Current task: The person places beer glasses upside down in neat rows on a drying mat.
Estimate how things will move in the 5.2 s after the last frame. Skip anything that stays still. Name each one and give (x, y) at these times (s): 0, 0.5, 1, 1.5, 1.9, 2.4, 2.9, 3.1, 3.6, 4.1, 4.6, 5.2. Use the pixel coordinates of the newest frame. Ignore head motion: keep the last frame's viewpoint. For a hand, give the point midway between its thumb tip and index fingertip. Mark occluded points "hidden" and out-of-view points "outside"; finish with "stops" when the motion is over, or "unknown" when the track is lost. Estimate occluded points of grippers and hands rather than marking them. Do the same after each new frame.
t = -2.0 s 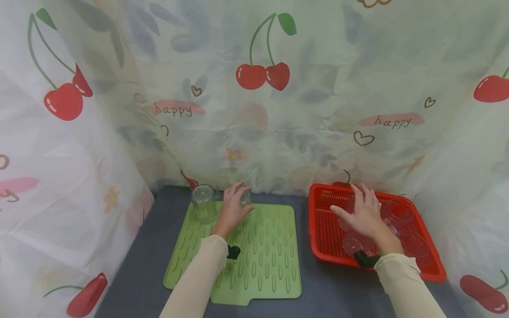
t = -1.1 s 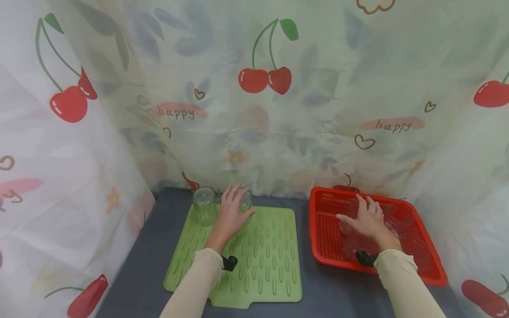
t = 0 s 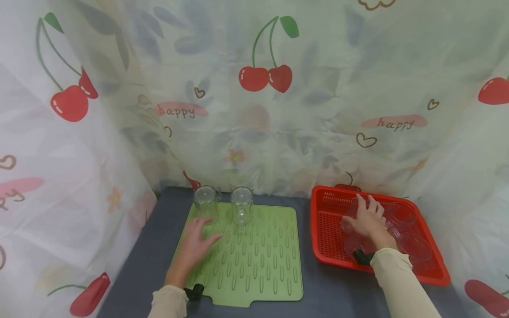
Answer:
clear glass beer mug: (353, 218) (353, 218) (353, 216) (350, 210) (349, 204) (344, 196) (341, 185) (336, 185) (320, 189) (307, 196) (294, 200) (286, 206)
left hand: (219, 223) (212, 236) stops
right hand: (348, 206) (350, 205) (350, 205) (348, 200) (347, 197) (346, 192) (348, 181) (345, 181) (335, 185) (324, 189) (310, 194) (304, 196)

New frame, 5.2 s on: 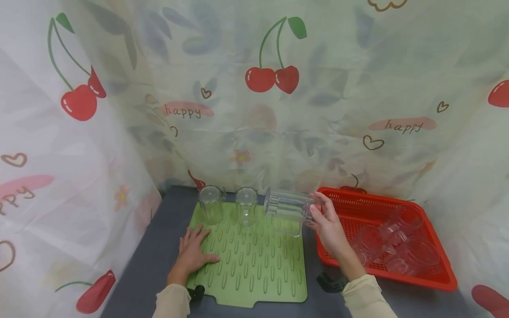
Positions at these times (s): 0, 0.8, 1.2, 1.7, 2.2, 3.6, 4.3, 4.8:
clear glass beer mug: (291, 207) (284, 212) (280, 214) (275, 218) (275, 222) (277, 217) (276, 208) (277, 205)
left hand: (216, 240) (216, 221) (237, 209) (260, 209) (271, 212) (278, 211) (284, 204) (286, 200)
right hand: (309, 197) (304, 200) (301, 203) (295, 206) (295, 209) (297, 211) (314, 211) (329, 214)

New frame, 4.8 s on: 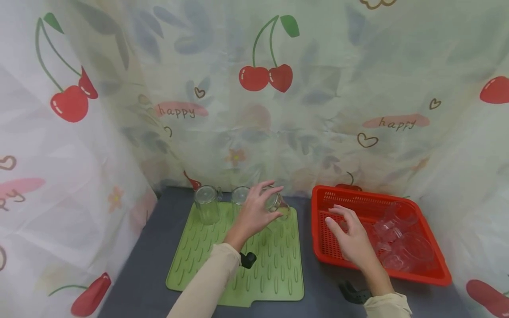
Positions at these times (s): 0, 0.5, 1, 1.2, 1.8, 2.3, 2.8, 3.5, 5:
clear glass beer mug: (364, 241) (364, 241) (364, 241) (364, 241) (364, 241) (357, 242) (359, 242) (359, 241) (355, 232)
left hand: (282, 199) (285, 197) (286, 197) (287, 198) (289, 201) (291, 202) (295, 201) (291, 207) (234, 235)
right hand: (325, 212) (339, 214) (343, 219) (347, 218) (351, 226) (353, 228) (353, 229) (354, 230) (354, 222)

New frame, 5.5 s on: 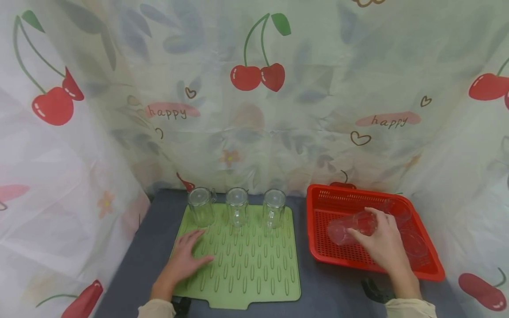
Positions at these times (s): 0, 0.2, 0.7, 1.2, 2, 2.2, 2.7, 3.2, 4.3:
clear glass beer mug: (352, 228) (351, 228) (348, 225) (342, 221) (319, 224) (315, 225) (305, 225) (291, 222) (263, 228)
right hand: (353, 218) (354, 217) (353, 215) (349, 211) (328, 211) (327, 211) (319, 212) (303, 214) (278, 217)

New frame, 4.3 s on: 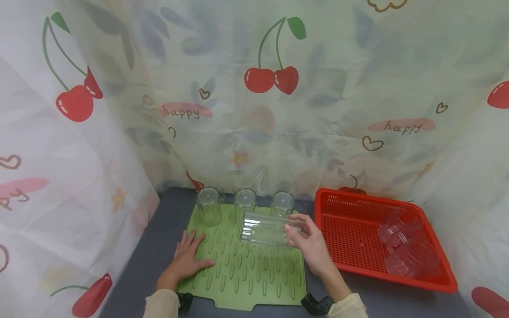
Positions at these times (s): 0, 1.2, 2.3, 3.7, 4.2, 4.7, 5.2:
clear glass beer mug: (271, 230) (242, 239) (229, 244) (226, 242) (218, 239) (211, 234) (202, 230)
left hand: (211, 243) (211, 243) (211, 244) (224, 230) (220, 226) (213, 221) (211, 220)
right hand: (286, 220) (259, 228) (248, 232) (241, 232) (236, 234) (236, 236) (243, 231)

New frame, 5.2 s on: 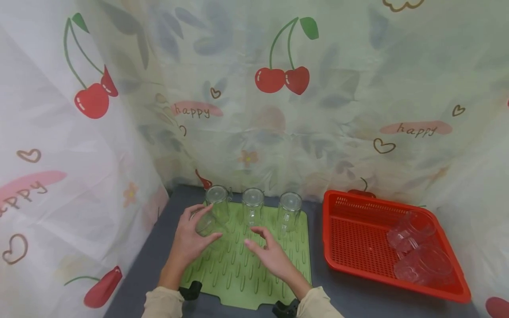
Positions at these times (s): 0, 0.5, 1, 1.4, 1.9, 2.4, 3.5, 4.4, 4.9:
left hand: (219, 218) (221, 223) (223, 227) (223, 228) (216, 225) (205, 230) (206, 249) stops
right hand: (250, 230) (262, 225) (273, 223) (284, 219) (302, 214) (327, 208) (358, 208) (374, 211) (387, 210)

